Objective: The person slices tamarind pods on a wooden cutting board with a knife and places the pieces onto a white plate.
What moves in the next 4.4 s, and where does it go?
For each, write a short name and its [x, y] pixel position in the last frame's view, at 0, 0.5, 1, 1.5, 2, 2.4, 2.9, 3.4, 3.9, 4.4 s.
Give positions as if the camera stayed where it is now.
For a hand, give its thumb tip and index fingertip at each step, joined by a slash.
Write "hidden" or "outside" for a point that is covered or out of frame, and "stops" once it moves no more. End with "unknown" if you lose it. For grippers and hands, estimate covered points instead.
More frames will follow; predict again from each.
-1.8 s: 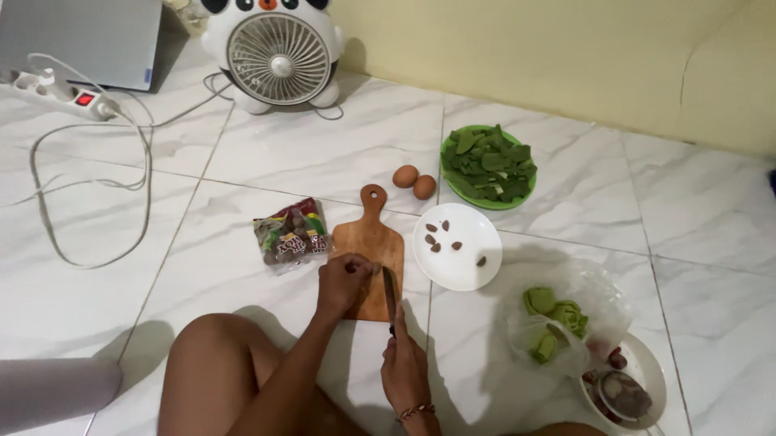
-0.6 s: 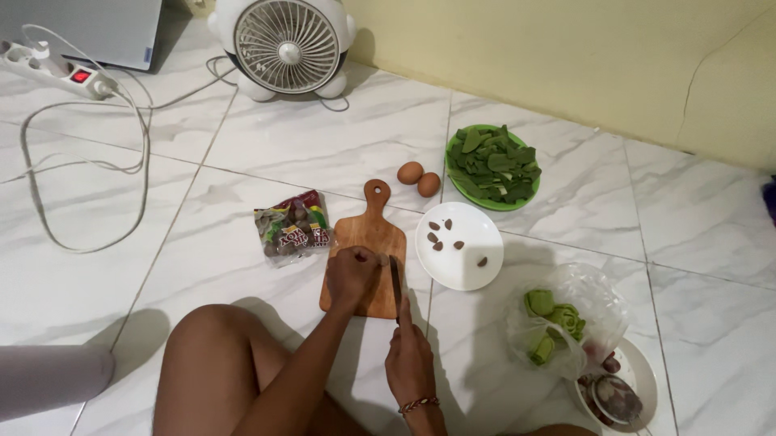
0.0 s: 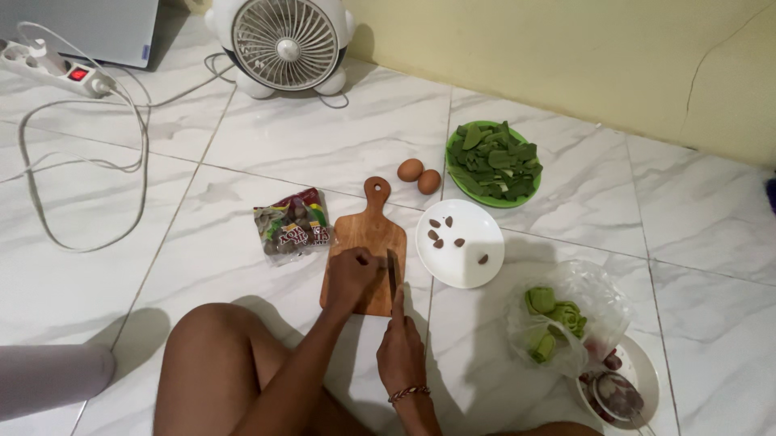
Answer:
kitchen knife with black handle: [393, 288] [393, 291] [386, 293] [386, 293] [386, 292] [390, 300] [426, 314] [469, 302] [477, 300] [476, 306]
small brown tamarind piece: [382, 262] [376, 258] [378, 262] [378, 262] [378, 263] [378, 266] [389, 264] [451, 254] hidden hidden
left hand: [379, 257]/[373, 266] [376, 264]/[370, 256] [377, 261]/[374, 262] [376, 262]/[373, 262] [378, 263]/[373, 263] [373, 260]/[372, 259] [390, 272]/[391, 256] [451, 262]/[453, 249] [472, 258]/[471, 255] [461, 255]/[469, 241]
right hand: [392, 329]/[404, 286] [392, 335]/[405, 290] [385, 343]/[399, 294] [388, 348]/[399, 298] [386, 349]/[397, 296] [397, 359]/[401, 305] [431, 330]/[434, 301] [474, 317]/[468, 297] [485, 318]/[477, 298] [475, 318]/[485, 295]

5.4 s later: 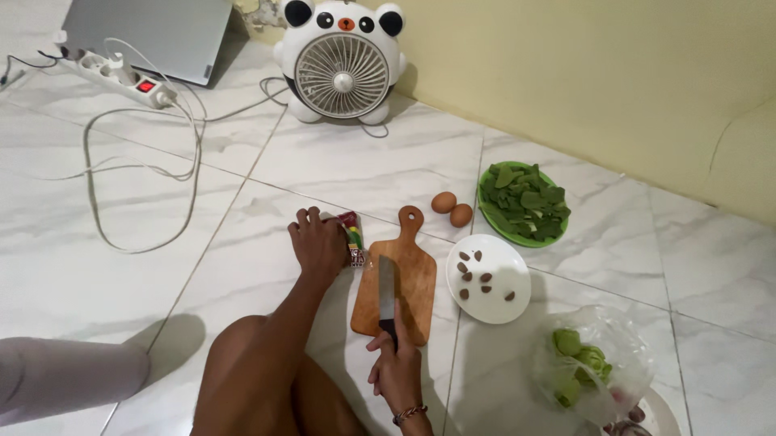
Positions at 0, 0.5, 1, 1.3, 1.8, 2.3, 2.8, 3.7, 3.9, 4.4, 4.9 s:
kitchen knife with black handle: [387, 309] [411, 317] [426, 331] [423, 322] [418, 304] [413, 310] stops
round brown tamarind pod: hidden hidden [410, 291] [413, 289] [403, 286] [400, 286] [398, 287] [397, 286] [397, 287] [398, 287] [389, 284]
left hand: [338, 231]/[333, 231] [368, 247]/[365, 237] [412, 296]/[419, 275] [404, 277]/[400, 271] [403, 284]/[395, 283] [397, 285]/[392, 279] [397, 286]/[395, 280] [395, 288]/[394, 283] [396, 287]/[395, 282] [392, 285]/[393, 280] [383, 280]/[379, 279]
right hand: [387, 339]/[399, 301] [409, 348]/[422, 310] [424, 365]/[439, 325] [423, 354]/[434, 317] [416, 334]/[432, 297] [412, 353]/[429, 310] [408, 368]/[418, 321] [409, 371]/[418, 318] [409, 372]/[417, 319] [409, 375]/[417, 324] [412, 359]/[426, 316]

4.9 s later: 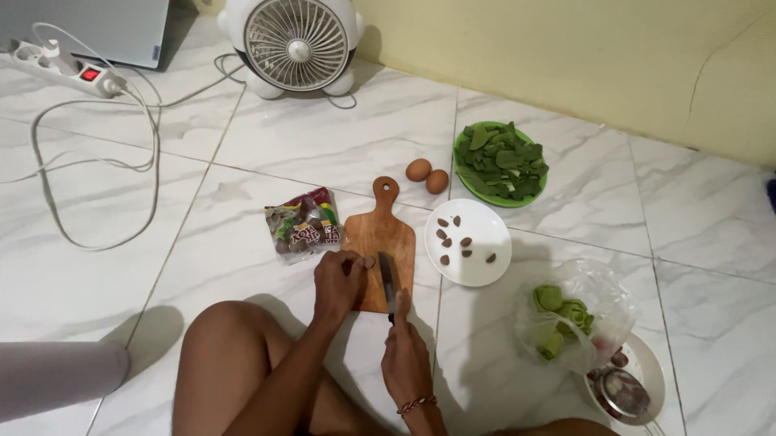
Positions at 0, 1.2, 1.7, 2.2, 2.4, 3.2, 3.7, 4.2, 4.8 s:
kitchen knife with black handle: [389, 289] [381, 283] [378, 291] [379, 290] [379, 289] [377, 287] [408, 291] [491, 287] [504, 283]
round brown tamarind pod: [369, 263] [369, 260] [366, 262] [365, 261] [364, 262] [363, 259] [362, 256] [469, 237] [492, 242]
left hand: [362, 259]/[358, 259] [363, 259]/[356, 262] [360, 258]/[360, 257] [364, 259]/[359, 263] [362, 258]/[360, 257] [359, 255]/[357, 256] [362, 262]/[359, 250] [473, 243]/[469, 233] [497, 242]/[497, 242]
right hand: [396, 335]/[407, 291] [386, 328]/[391, 283] [377, 345]/[389, 297] [383, 345]/[387, 296] [385, 342]/[388, 291] [387, 343]/[385, 291] [412, 326]/[420, 286] [494, 301]/[488, 278] [510, 297]/[500, 276]

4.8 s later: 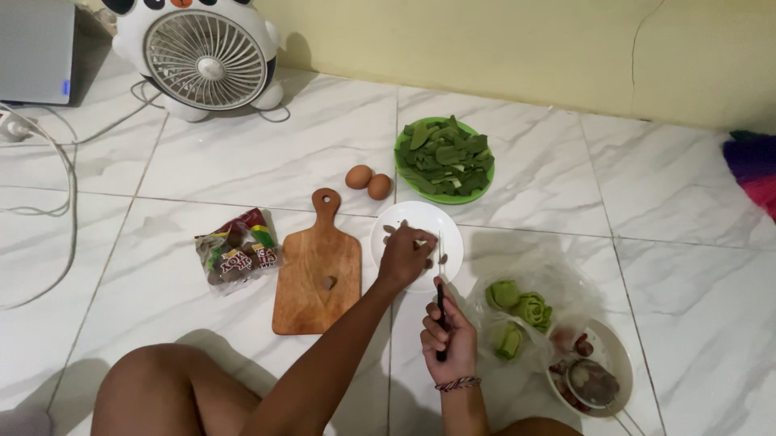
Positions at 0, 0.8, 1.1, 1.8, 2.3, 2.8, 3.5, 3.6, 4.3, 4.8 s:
kitchen knife with black handle: [440, 287] [343, 316] [329, 312] [322, 305] [323, 303] [326, 302] [335, 308] [342, 311] [386, 315] [417, 312]
brown tamarind half: [329, 282] [325, 278] [324, 275] [322, 273] [322, 273] [320, 275] [325, 275] [324, 275] [336, 268] [410, 252]
left hand: [432, 246]/[434, 244] [316, 280]/[316, 277] [311, 276]/[307, 281] [311, 271]/[308, 276] [313, 270]/[309, 275] [308, 272]/[309, 278] [308, 279]/[303, 275] [305, 280]/[303, 275] [339, 273]/[336, 260] [410, 252]/[417, 243]
right hand: [447, 301]/[437, 280] [348, 353]/[354, 312] [334, 354]/[343, 309] [329, 352]/[337, 304] [325, 359]/[333, 307] [328, 357]/[340, 303] [340, 356]/[349, 309] [345, 351]/[356, 308] [380, 347]/[396, 313] [407, 337]/[432, 305]

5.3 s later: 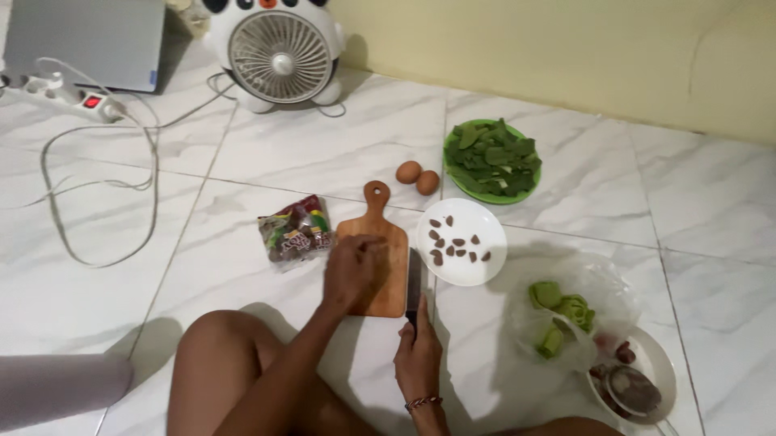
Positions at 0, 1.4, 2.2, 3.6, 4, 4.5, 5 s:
kitchen knife with black handle: [413, 299] [379, 299] [380, 295] [378, 301] [378, 288] stops
left hand: [373, 249]/[378, 243] [333, 233]/[324, 227] [350, 261]/[352, 254] [354, 259]/[358, 253] [365, 255]/[360, 254] stops
right hand: [409, 323]/[426, 290] [379, 330]/[395, 292] [379, 336]/[394, 294] [381, 346]/[389, 303] [385, 336]/[389, 290] stops

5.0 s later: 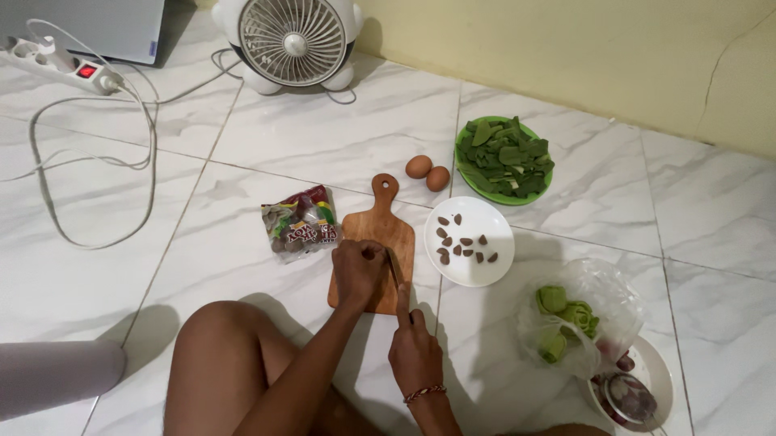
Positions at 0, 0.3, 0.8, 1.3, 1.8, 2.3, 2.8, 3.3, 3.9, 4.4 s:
kitchen knife with black handle: [398, 281] [397, 281] [397, 284] [395, 286] [399, 298] [397, 289] [405, 290] [390, 291] stops

